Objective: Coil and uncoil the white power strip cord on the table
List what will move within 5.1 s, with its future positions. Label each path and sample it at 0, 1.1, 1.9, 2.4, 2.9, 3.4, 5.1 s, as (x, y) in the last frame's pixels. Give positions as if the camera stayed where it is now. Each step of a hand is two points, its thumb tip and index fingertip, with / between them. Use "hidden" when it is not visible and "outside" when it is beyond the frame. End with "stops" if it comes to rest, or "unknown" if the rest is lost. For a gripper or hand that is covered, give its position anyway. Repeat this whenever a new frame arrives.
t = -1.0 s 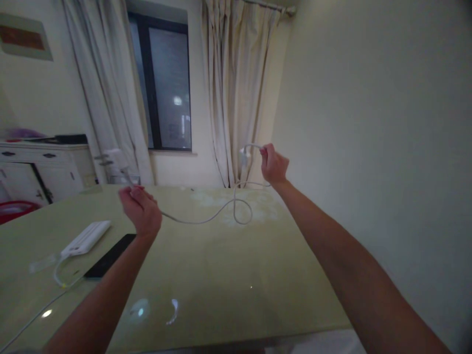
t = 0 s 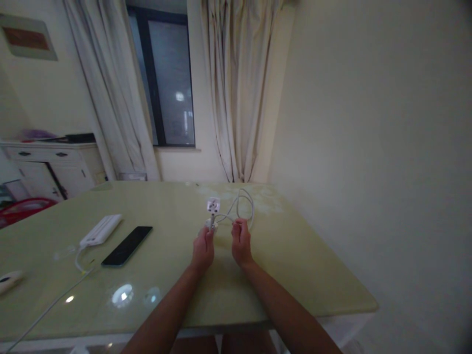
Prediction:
white power strip with cord: (212, 225) (219, 255) (184, 240) (218, 264) (199, 266) (157, 237) (143, 250)
left hand: (210, 231)/(213, 238) (181, 222)/(175, 216) (166, 213)/(168, 223) (217, 226)/(222, 227) (218, 220)/(212, 237) (142, 194)/(142, 205) (148, 205)/(151, 211)
right hand: (235, 223)/(233, 225) (248, 223)/(243, 227) (253, 213)/(253, 219) (230, 226)/(230, 219) (246, 215)/(244, 210) (243, 213)/(246, 215) (234, 223)/(231, 223)

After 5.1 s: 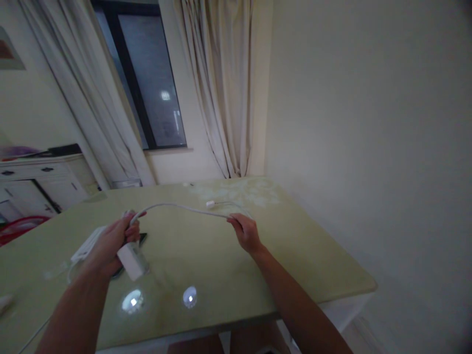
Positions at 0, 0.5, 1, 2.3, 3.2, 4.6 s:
white power strip with cord: (133, 261) (188, 277) (192, 278) (190, 293) (128, 273) (212, 244)
left hand: (135, 213)/(139, 219) (206, 226)/(204, 235) (204, 225)/(201, 242) (203, 237)/(206, 245) (94, 211)/(97, 236) (214, 251)/(214, 244)
right hand: (228, 221)/(226, 220) (205, 254)/(211, 254) (224, 228)/(227, 228) (213, 230)/(216, 234) (230, 214)/(231, 220) (208, 248)/(205, 233)

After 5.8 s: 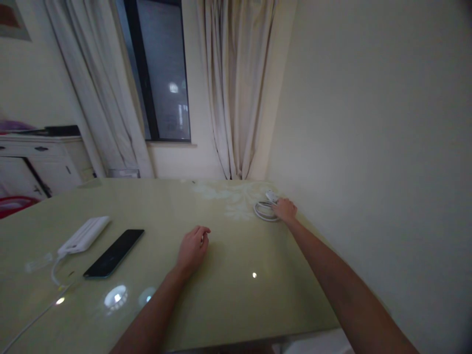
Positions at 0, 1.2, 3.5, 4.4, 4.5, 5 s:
white power strip with cord: (272, 199) (273, 200) hidden (235, 217) stops
right hand: (272, 206)/(275, 203) (205, 252)/(204, 251) unknown

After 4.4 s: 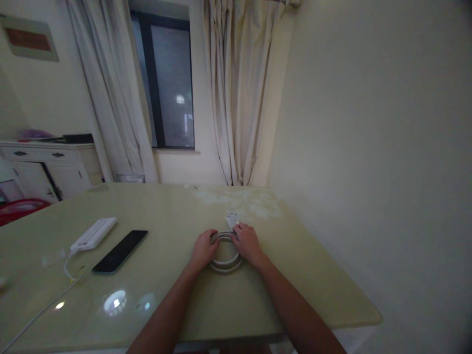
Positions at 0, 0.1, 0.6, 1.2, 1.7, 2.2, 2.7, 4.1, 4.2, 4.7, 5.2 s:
white power strip with cord: (233, 221) (232, 221) (233, 223) (230, 222) (216, 225) (209, 224) (189, 222) (188, 226) (197, 225) (190, 211) (193, 221)
left hand: (216, 239)/(217, 232) (214, 240)/(217, 232) (213, 239)/(214, 236) (218, 232)/(217, 234) (222, 236)/(219, 228) (214, 225)/(220, 230) (199, 220)/(201, 220) (194, 226)/(192, 224) (192, 231)/(191, 222) (183, 228)/(181, 222) (194, 227)/(191, 221)
right hand: (231, 233)/(232, 230) (231, 236)/(232, 232) (233, 240)/(238, 238) (233, 240)/(238, 234) (236, 239)/(234, 227) (232, 235)/(230, 230) (241, 224)/(239, 226) (272, 220)/(265, 222) stops

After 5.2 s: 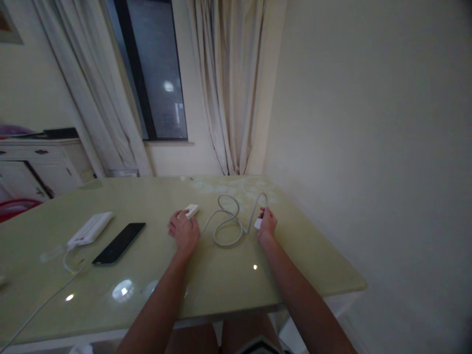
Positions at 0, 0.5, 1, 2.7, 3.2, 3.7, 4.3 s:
white power strip with cord: (190, 211) (189, 212) (190, 211) hidden hidden (117, 158) (211, 215)
left hand: (192, 217)/(189, 212) (230, 240)/(228, 238) (221, 193)/(222, 183) unknown

